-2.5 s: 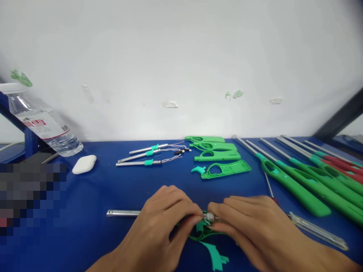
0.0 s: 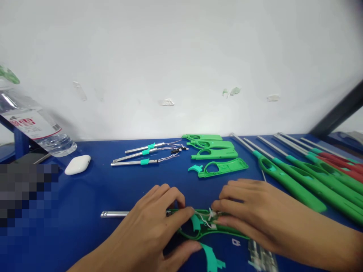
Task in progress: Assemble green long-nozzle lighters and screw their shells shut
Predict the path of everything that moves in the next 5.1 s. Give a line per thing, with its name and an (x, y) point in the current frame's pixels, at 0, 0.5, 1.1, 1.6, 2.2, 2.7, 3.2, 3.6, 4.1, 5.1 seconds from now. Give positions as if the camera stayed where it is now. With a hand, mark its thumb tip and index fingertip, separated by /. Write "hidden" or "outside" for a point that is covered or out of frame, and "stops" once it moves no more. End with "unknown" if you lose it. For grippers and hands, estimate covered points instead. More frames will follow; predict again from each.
green long-nozzle lighter body: (184, 222) (183, 214) (182, 213) (182, 213) (182, 213) (181, 214) (180, 209) stops
clear plastic gas tank: (222, 215) (218, 208) (217, 207) (217, 204) (216, 201) (216, 206) (214, 208) (213, 209) (214, 209) (217, 205)
left hand: (193, 235)/(197, 216) (192, 228)/(196, 208) (189, 223)/(193, 210) (186, 224)/(194, 210) (189, 223)/(197, 206) (187, 221)/(194, 210) (184, 218)/(192, 213) (182, 217)/(203, 206) (182, 217)/(203, 207) (172, 195)/(187, 191)
right hand: (217, 220)/(217, 221) (221, 209)/(208, 211) (233, 212)/(203, 207) (220, 207)/(207, 205) (221, 205)/(214, 207) (220, 209)/(210, 211) (217, 209)/(203, 208) (231, 211)/(199, 206) (224, 210)/(199, 204) (236, 166)/(227, 163)

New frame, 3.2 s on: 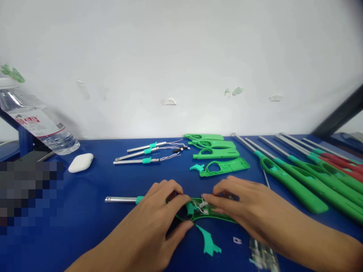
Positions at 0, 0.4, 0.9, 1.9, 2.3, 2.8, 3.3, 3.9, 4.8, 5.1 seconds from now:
green lighter shell cover: (225, 167) (225, 167) (225, 167) (226, 168) (225, 169) (226, 174) (218, 190) (215, 170) (204, 186) (203, 188)
left hand: (186, 216)/(193, 211) (184, 215)/(205, 205) (183, 215)/(205, 205) (174, 193)/(189, 189) (170, 188)/(183, 184) (168, 186)/(181, 182) (174, 186)/(188, 177) (171, 187)/(180, 173) (176, 193)/(184, 203) (173, 194)/(183, 203)
right hand: (218, 207)/(205, 206) (233, 209)/(200, 205) (226, 209)/(200, 202) (237, 166)/(229, 162) (235, 175)/(222, 164) (237, 175)/(225, 174) (226, 194)/(220, 202) (226, 176)/(218, 173) (224, 191)/(209, 197) (221, 193)/(205, 200)

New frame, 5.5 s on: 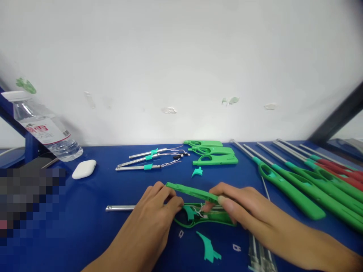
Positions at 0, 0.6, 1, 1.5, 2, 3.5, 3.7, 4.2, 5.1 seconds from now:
green long-nozzle lighter body: (180, 214) (182, 217) (182, 218) (182, 214) (183, 205) (183, 206) (185, 199) (193, 189) (187, 207)
green lighter shell cover: (202, 195) (213, 187) (206, 211) (206, 209) (204, 202) (205, 204) (207, 198) (213, 188) (211, 204)
left hand: (169, 203)/(183, 208) (170, 198)/(177, 203) (168, 209)/(181, 201) (169, 205)/(184, 204) (168, 198)/(180, 196) (162, 197)/(176, 199) (166, 190)/(180, 191) (163, 183)/(171, 182) (150, 214)/(166, 217)
right hand: (217, 198)/(205, 207) (219, 191)/(212, 180) (211, 216)/(202, 206) (210, 215)/(203, 207) (211, 209)/(200, 193) (210, 211)/(204, 199) (212, 208)/(206, 200) (224, 193)/(216, 190) (233, 213)/(219, 192)

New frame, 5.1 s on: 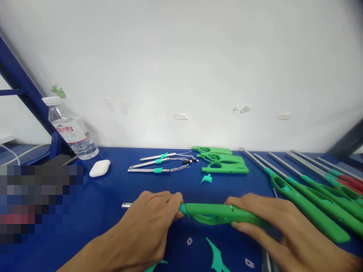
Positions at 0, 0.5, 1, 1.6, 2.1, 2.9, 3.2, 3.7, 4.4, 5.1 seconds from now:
green long-nozzle lighter body: (199, 213) (201, 218) (208, 210) (231, 178) (247, 174) (234, 195) (228, 205) (196, 198) (167, 196) (173, 204)
green lighter shell cover: (223, 212) (227, 223) (235, 216) (266, 191) (288, 188) (275, 208) (269, 217) (221, 200) (187, 193) (194, 203)
small screwdriver with red-purple handle: (276, 194) (276, 194) (276, 194) (276, 194) (276, 194) (276, 194) (276, 194) (276, 194) (276, 194) (285, 222)
left hand: (161, 216)/(177, 221) (168, 209)/(180, 221) (175, 197)/(192, 200) (162, 185)/(181, 186) (170, 202)/(185, 216) (170, 201)/(193, 209) (182, 202)/(207, 195) (178, 199)/(198, 187) (177, 188)/(184, 183) (187, 206)/(189, 189)

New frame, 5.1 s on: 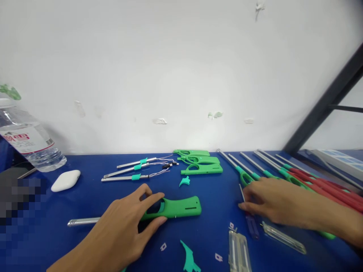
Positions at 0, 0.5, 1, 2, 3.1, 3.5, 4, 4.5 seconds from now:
green long-nozzle lighter body: (149, 212) (149, 212) (148, 212) (148, 212) (141, 213) (141, 222) (148, 224) (145, 214)
green lighter shell cover: (170, 208) (170, 210) (170, 209) (171, 208) (165, 206) (164, 220) (172, 221) (169, 209)
small screwdriver with red-purple handle: (248, 215) (245, 173) (244, 183) (237, 231) (224, 207) (223, 203) (218, 210) (224, 204)
left hand: (163, 212)/(167, 194) (159, 215)/(165, 197) (159, 210)/(167, 207) (156, 212)/(174, 205) (159, 205)/(169, 197) (164, 223)/(174, 208) (165, 227)/(182, 213) (158, 221)/(180, 201)
right hand: (239, 203)/(254, 213) (227, 170)/(227, 186) (226, 196)/(237, 206) (235, 263)/(231, 264) (208, 224)/(207, 223) (201, 219)/(207, 221) (195, 216)/(201, 222) (199, 209)/(206, 216)

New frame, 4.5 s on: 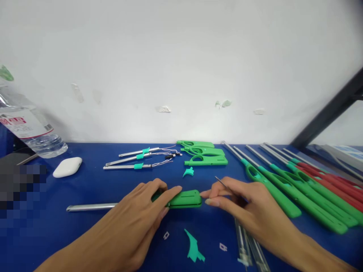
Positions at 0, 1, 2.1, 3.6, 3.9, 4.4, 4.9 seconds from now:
green long-nozzle lighter body: (147, 202) (132, 215) (133, 211) (152, 213) stops
green lighter shell cover: (172, 199) (159, 208) (159, 206) (176, 213) stops
small screwdriver with red-purple handle: (237, 196) (239, 203) (234, 201) (227, 210) (226, 210) (228, 193) (220, 177)
left hand: (161, 210)/(184, 191) (175, 218)/(176, 196) (172, 217)/(179, 194) (168, 216)/(193, 207) stops
right hand: (205, 200)/(211, 207) (206, 208)/(209, 215) (204, 206)/(211, 214) (205, 208)/(200, 211) (205, 208)/(199, 212) (223, 187)/(211, 183) (237, 191)/(214, 163)

